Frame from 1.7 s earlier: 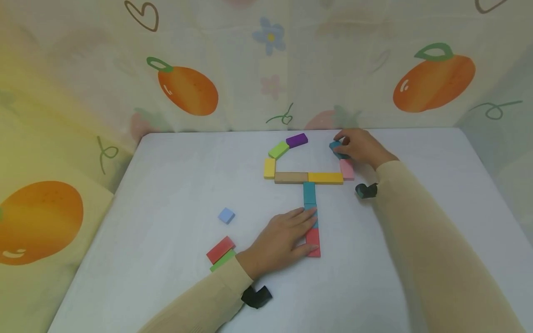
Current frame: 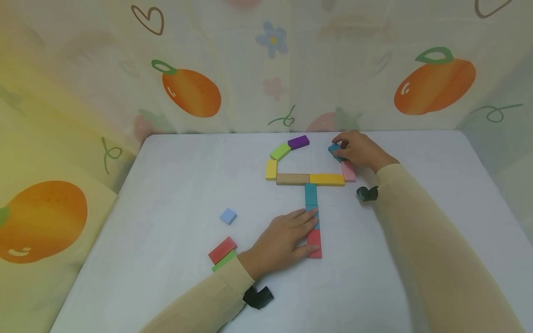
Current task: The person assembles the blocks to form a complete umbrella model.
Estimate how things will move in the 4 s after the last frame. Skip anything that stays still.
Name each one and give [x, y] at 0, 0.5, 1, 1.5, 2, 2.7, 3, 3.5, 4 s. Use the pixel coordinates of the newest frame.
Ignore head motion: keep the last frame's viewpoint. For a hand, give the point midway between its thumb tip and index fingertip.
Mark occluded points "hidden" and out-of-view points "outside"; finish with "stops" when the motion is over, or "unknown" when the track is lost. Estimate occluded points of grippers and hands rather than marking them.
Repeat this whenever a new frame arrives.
yellow rectangular block: hidden [387, 167] [387, 167] [387, 167] [387, 165] [379, 154] [373, 150] [360, 143] [337, 132]
right hand: [328, 150] [336, 139] [364, 129] [378, 142] [375, 158] [372, 153] [367, 149] [354, 144] [331, 132]

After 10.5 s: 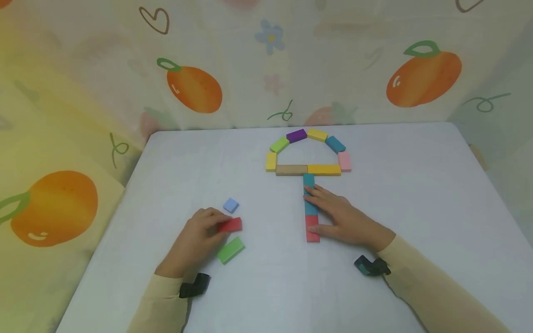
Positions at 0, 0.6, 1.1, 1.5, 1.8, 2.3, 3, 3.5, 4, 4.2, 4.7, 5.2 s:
red rectangular block: [229, 225] [253, 233] [281, 252] [291, 259] [292, 260] [302, 259] [307, 256] stops
left hand: [225, 226] [247, 233] [278, 252] [290, 263] [287, 264] [297, 261] [303, 258] [305, 252] [303, 253] [303, 252] [303, 251] [274, 226]

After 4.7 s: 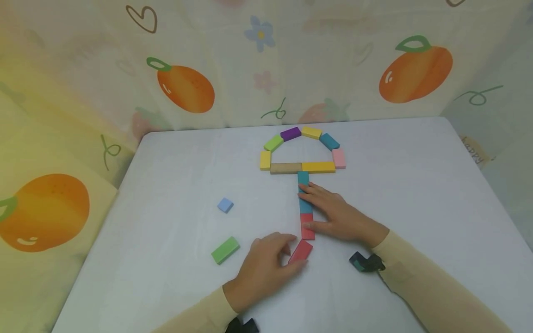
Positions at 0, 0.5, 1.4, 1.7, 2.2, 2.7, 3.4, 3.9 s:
green rectangular block: [226, 250] [226, 250] [226, 250] [225, 251] [244, 245] [261, 252] [274, 255] [276, 256]
left hand: [298, 250] [268, 226] [218, 220] [217, 249] [243, 246] [258, 252] [272, 254] [274, 256]

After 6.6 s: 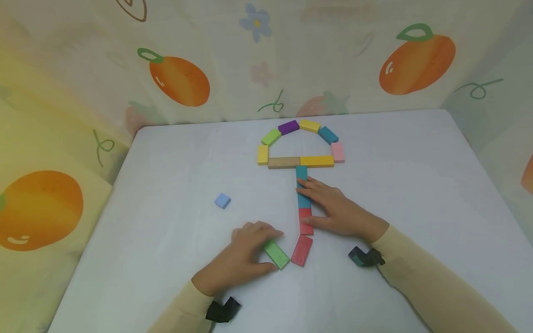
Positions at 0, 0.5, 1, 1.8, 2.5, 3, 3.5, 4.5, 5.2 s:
small light blue square block: [222, 200] [222, 200] [222, 200] [222, 200] [222, 200] [223, 201] [236, 204] [264, 222] [269, 228]
left hand: [275, 251] [277, 252] [270, 237] [203, 178] [220, 195] [221, 200] [233, 203] [259, 220] [263, 227]

